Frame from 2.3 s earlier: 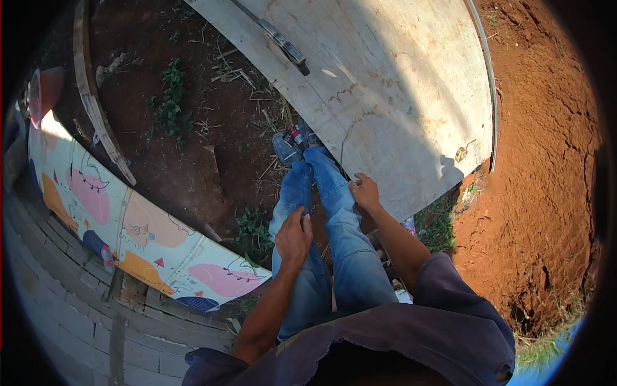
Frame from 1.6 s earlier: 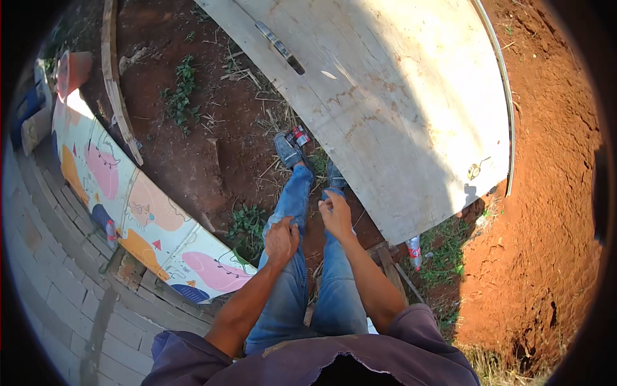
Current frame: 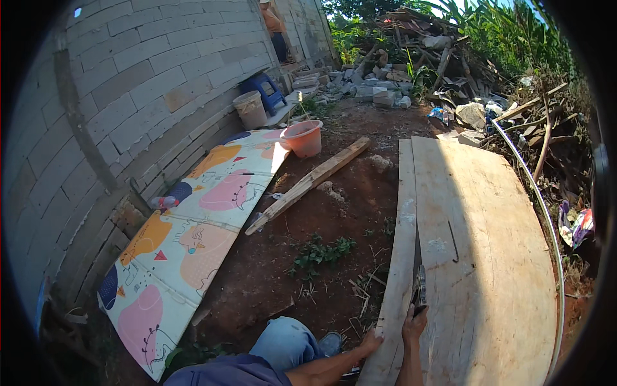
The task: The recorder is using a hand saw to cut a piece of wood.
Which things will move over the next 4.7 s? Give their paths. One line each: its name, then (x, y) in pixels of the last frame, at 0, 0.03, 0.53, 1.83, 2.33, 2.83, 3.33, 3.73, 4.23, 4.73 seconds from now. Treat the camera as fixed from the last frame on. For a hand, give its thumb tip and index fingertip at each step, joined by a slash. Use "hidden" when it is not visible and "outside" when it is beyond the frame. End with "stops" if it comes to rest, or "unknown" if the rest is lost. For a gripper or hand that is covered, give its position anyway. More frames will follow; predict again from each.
hand saw with dark handle: (419, 275) (419, 273) (425, 267) (412, 312) (413, 310) (421, 286) stops
left hand: (387, 336)/(380, 330) (386, 335)/(380, 329) (391, 303)/(387, 307) (388, 301)/(385, 309) (391, 298)/(387, 308) (371, 282)/(358, 280) (359, 296)/(359, 288) (311, 108)/(312, 84) unknown
right hand: (415, 306)/(421, 304) (414, 305)/(420, 303) (416, 287)/(427, 281) (420, 349)/(428, 341) (418, 355)/(425, 347) (404, 329)/(426, 313) (401, 345)/(415, 334) (411, 336)/(419, 331) (407, 331)/(415, 327) (409, 336)/(417, 331)

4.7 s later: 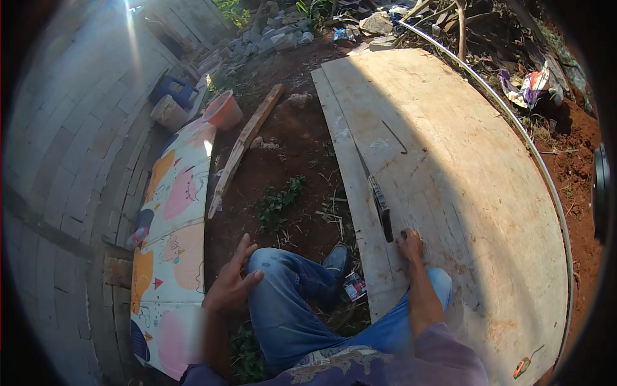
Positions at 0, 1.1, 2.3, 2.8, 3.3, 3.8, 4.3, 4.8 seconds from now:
left hand: (265, 271)/(245, 235) (272, 259)/(266, 240) (236, 253)/(242, 231) (236, 231)/(244, 211) (289, 213)/(291, 203) (371, 212)/(363, 219) (371, 211)/(370, 219) (370, 210)/(369, 218)
right hand: (399, 241)/(405, 233) (405, 238)/(409, 233) (406, 239)/(410, 237) (401, 240)/(406, 236) (392, 234)/(402, 214) (383, 189)/(390, 185) (391, 193)/(394, 188) (391, 195)/(394, 189)

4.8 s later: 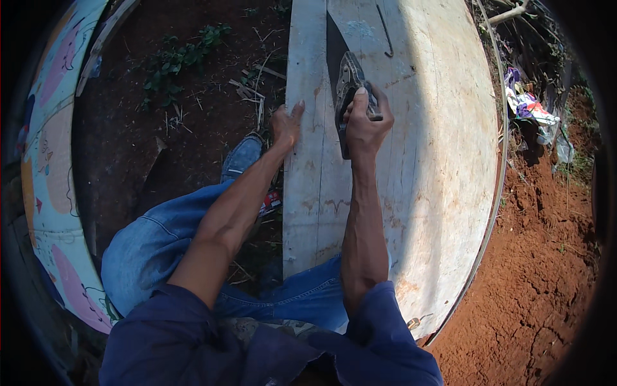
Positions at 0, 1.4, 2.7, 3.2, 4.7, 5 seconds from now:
hand saw with dark handle: (347, 75) (360, 87) (375, 114) stops
left hand: (301, 99)/(293, 107) (258, 77)/(243, 79) unknown
right hand: (357, 106)/(362, 97) (321, 150)/(349, 127) (332, 153)/(344, 143) stops

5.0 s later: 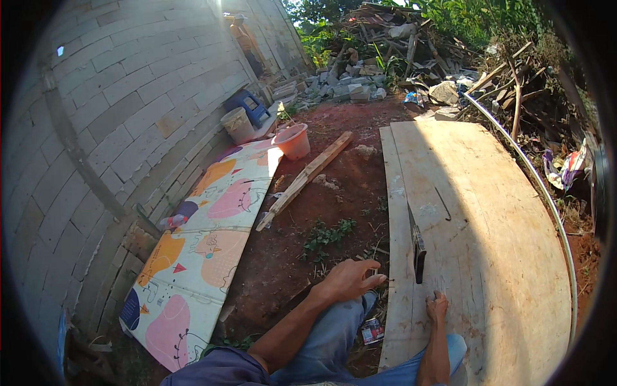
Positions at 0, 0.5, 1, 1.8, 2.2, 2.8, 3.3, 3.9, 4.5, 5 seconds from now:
left hand: (380, 283)/(374, 269) (340, 327)/(336, 293) (342, 310)/(329, 278) (322, 292)/(310, 266) (310, 288)/(303, 271) (312, 275)/(305, 263) (305, 273)/(302, 261) (280, 262)/(287, 268) (302, 248)/(295, 233) (395, 281)/(380, 281)
right hand: (426, 297)/(433, 291) (425, 294)/(432, 291) (427, 293)/(434, 289) (426, 293)/(434, 289) (426, 288)/(436, 281) (426, 296)/(432, 290) (426, 297)/(431, 291) (427, 297)/(432, 291) (424, 308)/(430, 297) (425, 318)/(435, 303)

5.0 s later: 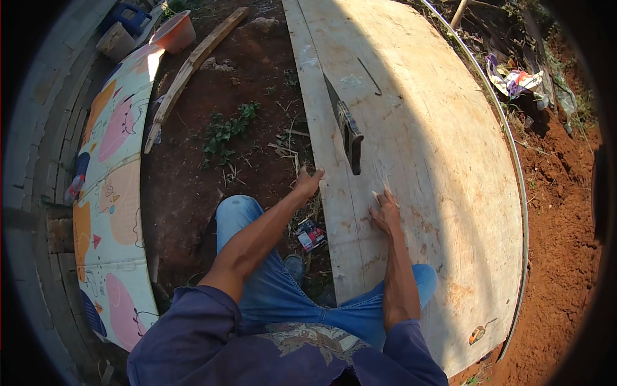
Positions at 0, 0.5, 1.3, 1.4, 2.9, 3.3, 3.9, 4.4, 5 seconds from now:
hand saw with dark handle: (344, 118) (337, 112) (340, 120) (338, 126) (334, 146) (334, 138) (344, 175) (344, 176) (347, 168)
left hand: (326, 170)/(308, 170) (330, 158)/(324, 164) (330, 159)/(329, 167) (329, 161)/(328, 169) (326, 155)/(328, 164) stops
right hand: (369, 211)/(377, 193) (350, 148)/(365, 134) (362, 146)/(365, 138) (361, 149)/(364, 141) (367, 185)/(373, 173) (366, 172)/(370, 162) (378, 234)/(385, 219) (381, 237)/(386, 219) (384, 218)/(388, 205)

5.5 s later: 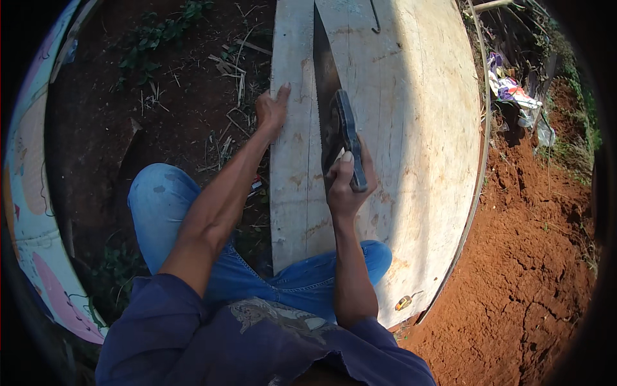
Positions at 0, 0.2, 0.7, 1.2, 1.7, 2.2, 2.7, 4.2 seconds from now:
hand saw with dark handle: (335, 106) (326, 96) (334, 127) (334, 153) (336, 180) (339, 187) (341, 184) (330, 117)
left hand: (289, 80)/(283, 89) (282, 92)/(277, 101) (289, 84)/(284, 94) stops
right hand: (347, 155)/(354, 137) (337, 136)/(342, 121) (348, 183)/(355, 164) (346, 218)/(356, 196) (352, 256)/(360, 231) (356, 246)/(361, 220) (361, 242)/(365, 215) (340, 166)/(347, 148)

